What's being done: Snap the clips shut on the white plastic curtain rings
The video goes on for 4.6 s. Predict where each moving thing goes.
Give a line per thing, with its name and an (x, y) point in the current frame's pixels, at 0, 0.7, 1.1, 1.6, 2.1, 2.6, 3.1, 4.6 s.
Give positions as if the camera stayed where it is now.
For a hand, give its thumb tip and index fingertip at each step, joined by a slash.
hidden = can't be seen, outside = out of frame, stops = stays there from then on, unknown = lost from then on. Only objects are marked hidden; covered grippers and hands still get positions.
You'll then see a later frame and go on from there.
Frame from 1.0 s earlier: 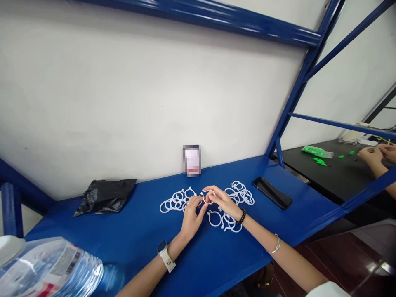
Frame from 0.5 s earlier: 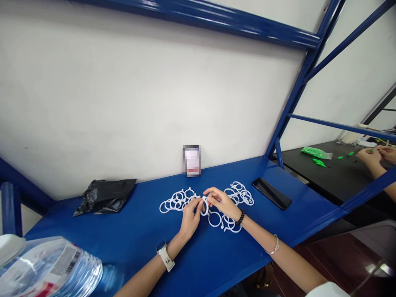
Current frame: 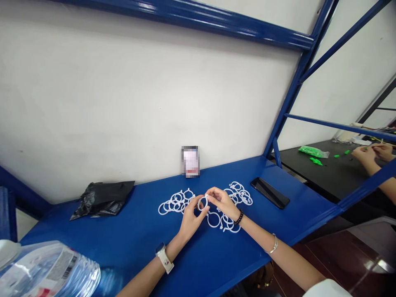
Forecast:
white plastic curtain ring: (202, 204) (193, 197) (193, 199) (195, 203) (195, 203) hidden hidden hidden
white plastic curtain ring: (213, 219) (213, 219) (213, 219) (213, 219) (210, 209) (203, 198) stops
left hand: (207, 206)/(205, 197) (199, 198)/(195, 193) (199, 199)/(195, 192) (190, 198)/(185, 185) outside (197, 189)/(209, 202) (202, 194)/(205, 199) (206, 202)/(203, 194)
right hand: (207, 196)/(206, 196) (194, 181)/(190, 175) (191, 174)/(189, 162) (207, 217)/(207, 203) (202, 209)/(203, 207) (206, 191)/(204, 193) (207, 186)/(208, 194) (206, 191)/(206, 200)

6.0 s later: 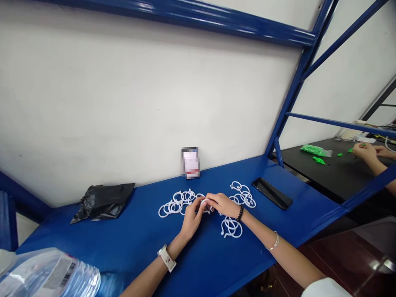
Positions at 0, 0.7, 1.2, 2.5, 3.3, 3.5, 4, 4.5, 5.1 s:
white plastic curtain ring: (206, 205) (200, 199) (199, 205) (202, 203) hidden hidden hidden hidden hidden
white plastic curtain ring: hidden hidden hidden (222, 186) (203, 204) (204, 203) (200, 203) (199, 205) hidden
left hand: (206, 203)/(209, 201) (204, 202)/(199, 191) (207, 205)/(199, 202) (205, 205)/(203, 195) (208, 206)/(201, 194) (207, 206)/(203, 196) (205, 204)/(201, 193) (200, 204)/(200, 192) (203, 206)/(205, 194)
right hand: (206, 201)/(205, 207) (206, 196)/(207, 199) (204, 200)/(207, 205) (218, 190)/(216, 184) (206, 199)/(202, 201) (215, 200)/(209, 193) (229, 204)/(225, 198) (221, 193)/(220, 185) (221, 194)/(222, 193)

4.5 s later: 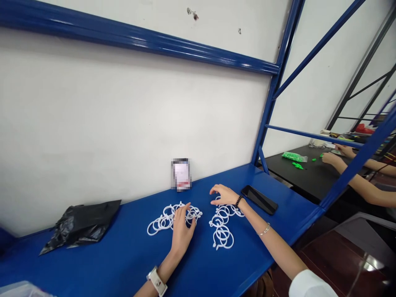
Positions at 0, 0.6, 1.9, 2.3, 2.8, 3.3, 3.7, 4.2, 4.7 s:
white plastic curtain ring: (220, 200) (217, 200) (196, 215) (191, 220) hidden hidden hidden hidden hidden
white plastic curtain ring: hidden hidden (216, 218) (216, 218) (215, 210) (214, 206) (202, 213) stops
white plastic curtain ring: hidden hidden hidden (217, 211) (214, 207) (212, 202) (203, 210) (214, 197) (220, 196)
white plastic curtain ring: hidden hidden hidden (218, 208) (214, 205) (210, 201) (203, 208) (213, 196) (218, 194)
left hand: (192, 215)/(191, 203) (195, 217)/(196, 204) (200, 218)/(199, 212) (190, 212)/(183, 200) (197, 220)/(202, 213) (208, 225)/(207, 214) (206, 219)/(205, 214) (201, 214)/(204, 221) (201, 216)/(204, 222)
right hand: (212, 202)/(210, 194) (213, 202)/(213, 202) (201, 205)/(205, 211) (216, 194)/(214, 192) (213, 201)/(215, 202) (210, 193)/(210, 199) (203, 202)/(203, 207) (214, 189)/(214, 195) (212, 195)/(211, 200)

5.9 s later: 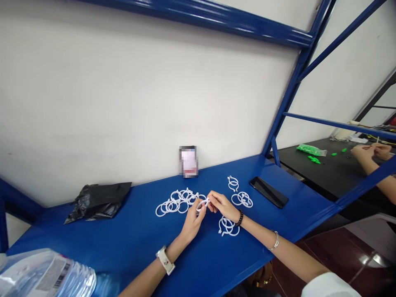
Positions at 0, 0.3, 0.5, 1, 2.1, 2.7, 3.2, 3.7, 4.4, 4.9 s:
white plastic curtain ring: (234, 184) (234, 184) (234, 184) (234, 184) (204, 199) (190, 200) (195, 211) (197, 208) (201, 204) (201, 205)
white plastic curtain ring: (233, 181) (233, 181) (233, 181) (233, 182) (206, 196) (226, 187) (230, 192) stops
left hand: (205, 204)/(207, 210) (206, 205)/(208, 211) (206, 205)/(208, 210) (197, 199)/(192, 190) (203, 204)/(203, 204) (193, 197)/(194, 202) (194, 200)/(197, 205) (196, 202)/(198, 200) (204, 204)/(204, 198) (204, 205)/(205, 204)
right hand: (210, 196)/(209, 205) (210, 196)/(211, 205) (209, 196)/(211, 206) (231, 179)/(231, 179) (210, 202)/(206, 193) (223, 193)/(217, 181) (207, 202)/(206, 210) (201, 209)/(204, 215) (208, 201)/(209, 211) (208, 200)/(211, 211)

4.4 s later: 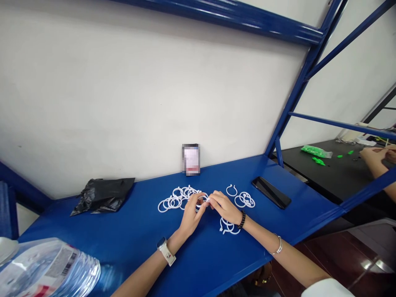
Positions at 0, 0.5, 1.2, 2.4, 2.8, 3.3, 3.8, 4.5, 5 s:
white plastic curtain ring: (203, 201) (203, 203) (203, 203) (194, 207) (184, 214) (184, 214) (184, 214) (184, 214) hidden
white plastic curtain ring: (231, 191) (231, 191) (231, 191) (224, 193) (210, 203) (207, 200) (205, 199) (206, 200) (198, 204)
left hand: (205, 202)/(206, 196) (206, 203)/(207, 201) (206, 203)/(207, 201) (203, 202)/(207, 194) (212, 208)/(212, 199) (207, 205)/(209, 204) (207, 203)/(208, 204) (209, 204)/(209, 205) (198, 199)/(199, 193)
right hand: (210, 199)/(210, 208) (210, 197)/(212, 208) (210, 198)/(212, 208) (226, 188)/(226, 189) (209, 196)/(212, 198) (212, 193)/(211, 194) (212, 193)/(209, 194) (212, 193)/(209, 195) (238, 195)/(236, 189)

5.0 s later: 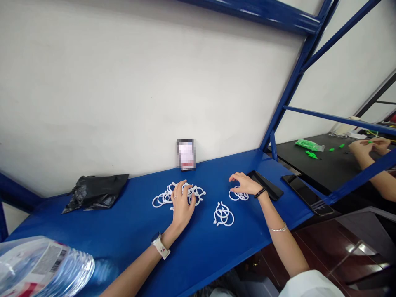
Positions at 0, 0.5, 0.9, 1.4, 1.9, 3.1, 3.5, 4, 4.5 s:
white plastic curtain ring: (235, 195) (213, 195) (206, 195) (199, 192) (201, 190) (189, 188) (193, 185) (197, 181) (197, 181)
white plastic curtain ring: hidden hidden hidden hidden hidden (219, 200) (217, 192) (207, 195) (202, 195)
white plastic curtain ring: hidden hidden hidden hidden hidden (225, 201) (225, 201) (213, 206) (203, 210)
left hand: (192, 193)/(194, 187) (195, 196)/(200, 194) (202, 198)/(204, 192) (196, 193)/(197, 195) (199, 194)/(200, 192) (192, 193)/(191, 180) (199, 198)/(204, 190) (204, 199)/(206, 197) (199, 194)/(201, 197)
right hand: (232, 188)/(230, 183) (214, 190)/(213, 191) (208, 190)/(205, 191) (206, 191)/(202, 184) (207, 190)/(203, 190) (217, 191)/(216, 186) (215, 189)/(215, 191) (205, 193)/(205, 197) (204, 198)/(205, 199)

